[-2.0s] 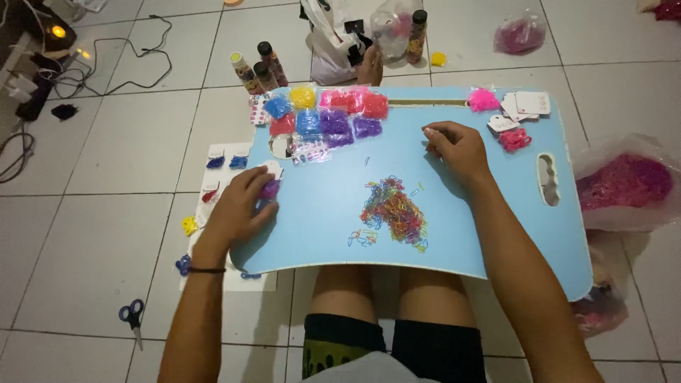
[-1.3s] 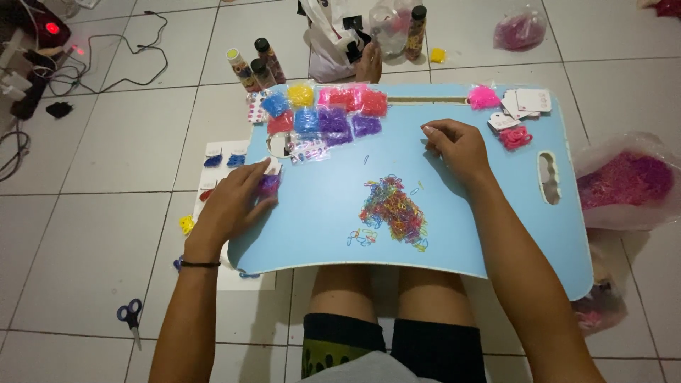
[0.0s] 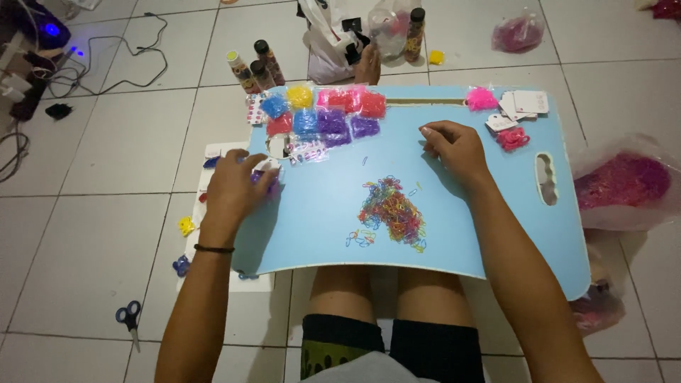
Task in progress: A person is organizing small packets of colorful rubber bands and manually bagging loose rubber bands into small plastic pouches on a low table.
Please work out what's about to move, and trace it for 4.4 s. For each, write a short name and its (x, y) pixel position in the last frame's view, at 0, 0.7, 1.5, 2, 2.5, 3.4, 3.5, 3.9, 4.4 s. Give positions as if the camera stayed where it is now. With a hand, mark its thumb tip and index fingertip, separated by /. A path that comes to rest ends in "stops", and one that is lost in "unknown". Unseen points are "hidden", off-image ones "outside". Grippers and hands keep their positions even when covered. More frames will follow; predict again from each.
purple rubber band packet with white header card: (268, 180) (270, 180) (278, 183) (305, 194) (307, 191) (304, 188) stops
left hand: (273, 172)/(263, 159) (268, 175)/(263, 160) (289, 175)/(279, 164) (308, 188)/(299, 173) (307, 197)/(312, 162) (302, 204)/(313, 181) (295, 197)/(303, 175) (264, 199)/(270, 181) (270, 206)/(276, 178)

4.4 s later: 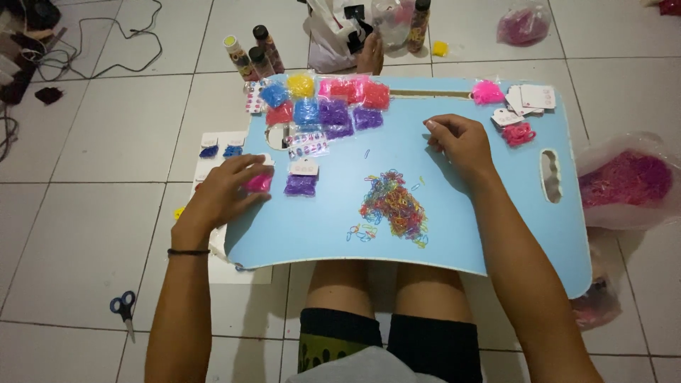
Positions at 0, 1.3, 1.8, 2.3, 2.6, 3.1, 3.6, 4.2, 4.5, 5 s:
purple rubber band packet with white header card: (301, 179) (301, 180) (292, 181) (289, 181) (271, 181) stops
pink rubber band packet with white header card: (257, 180) (237, 181) stops
clear pouch of bright pink rubber bands: (487, 91) (487, 91) (487, 91) (487, 91) (487, 91) (487, 91) (487, 91) (482, 89) (446, 99) (398, 146)
left hand: (268, 196)/(274, 169) (299, 195)/(308, 180) (298, 185)/(295, 161) (290, 190)/(290, 170) (253, 161)/(253, 139) (383, 133)/(385, 127) (384, 131)/(363, 161) (390, 136)/(369, 164) (388, 126)/(383, 138) (391, 133)/(393, 123)
right hand: (433, 124)/(427, 126) (431, 125)/(427, 128) (432, 125)/(427, 127) (432, 126)/(427, 128) (432, 126)/(428, 128) (422, 121)/(417, 124) (444, 108)/(443, 101) (496, 82)/(489, 62) (456, 94)/(463, 55) (411, 133)/(413, 133)

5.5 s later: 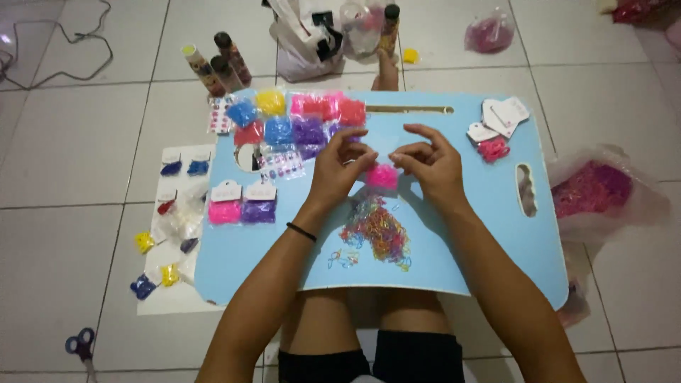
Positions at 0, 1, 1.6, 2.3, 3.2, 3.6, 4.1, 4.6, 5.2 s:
clear pouch of bright pink rubber bands: (382, 176) (382, 175) (386, 185) (375, 181) (334, 149) (331, 150) (335, 149) (333, 152) (331, 145)
pile of loose multicolored rubber bands: (380, 228) (380, 228) (380, 228) (380, 228) (356, 221) (338, 210) (347, 213) (400, 218) (469, 225)
left hand: (374, 156)/(364, 132) (374, 158)/(372, 154) (381, 166)/(382, 163) (372, 162)/(375, 161) (321, 129)/(323, 130) (320, 130)/(323, 132) (321, 129)/(324, 130) stops
right hand: (394, 159)/(407, 128) (394, 160)/(392, 158) (395, 166)/(393, 166) (395, 167)/(395, 163) (329, 265)/(362, 186) (326, 220)/(333, 191) (329, 236)/(325, 218) (431, 220)/(425, 208) (316, 242)/(315, 222)

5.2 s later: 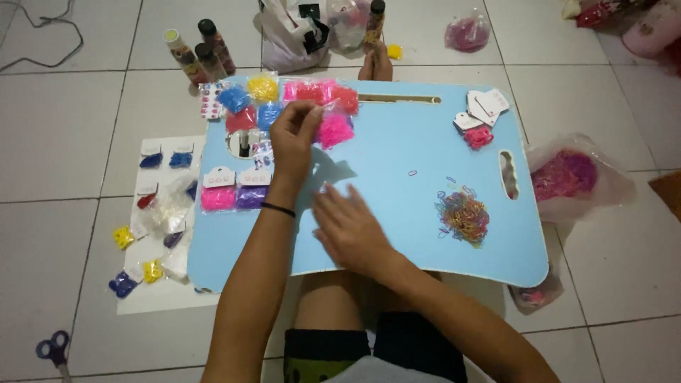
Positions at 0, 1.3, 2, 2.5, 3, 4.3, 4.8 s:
clear pouch of bright pink rubber bands: (334, 128) (334, 126) (338, 133) (341, 134) (346, 140) (375, 180) (373, 179)
pile of loose multicolored rubber bands: (464, 214) (474, 218) (454, 211) (453, 191) hidden (474, 203) (474, 203)
left hand: (321, 111)/(321, 111) (316, 107)/(319, 109) (325, 113)/(325, 113) (327, 114)/(329, 116) (336, 120)/(338, 120) (373, 158)/(372, 158) (374, 159)/(373, 162)
right hand: (312, 229)/(311, 209) (393, 201)/(408, 170) (430, 224)/(474, 182) (442, 184)/(448, 166) (437, 189)/(436, 180) (381, 159)/(376, 162) (380, 158)/(375, 162)

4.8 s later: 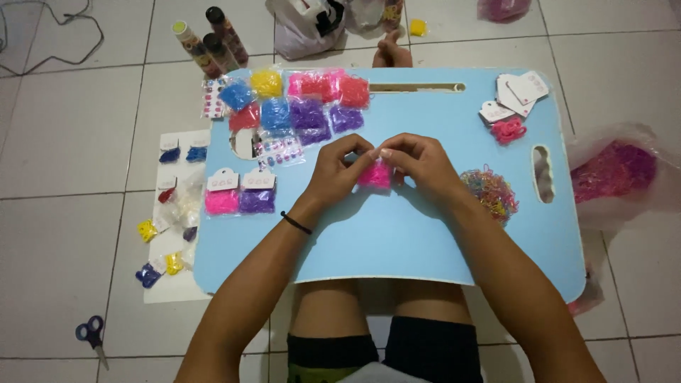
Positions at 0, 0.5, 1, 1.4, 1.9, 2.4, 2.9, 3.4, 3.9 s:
right hand: (382, 152)/(378, 155) (383, 155)/(381, 158) (386, 151)/(385, 157) (389, 147)/(388, 152) (391, 140)/(389, 143) (387, 144)/(390, 144) (385, 149)/(385, 150) stops

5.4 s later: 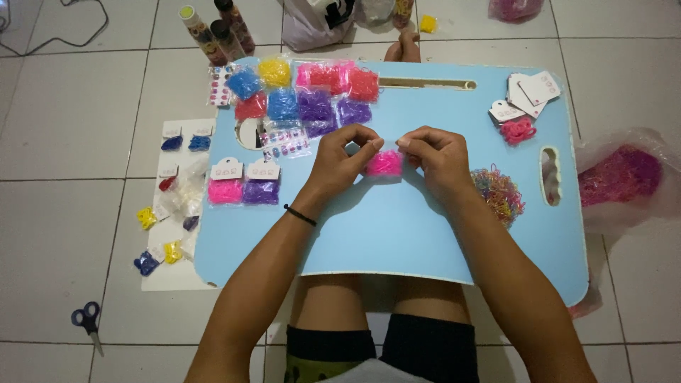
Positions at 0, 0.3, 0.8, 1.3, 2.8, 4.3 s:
right hand: (402, 141)/(400, 146) (406, 138)/(402, 143) (395, 138)/(392, 136) (403, 137)/(401, 140) (408, 136)/(404, 140) (529, 85)/(538, 87)

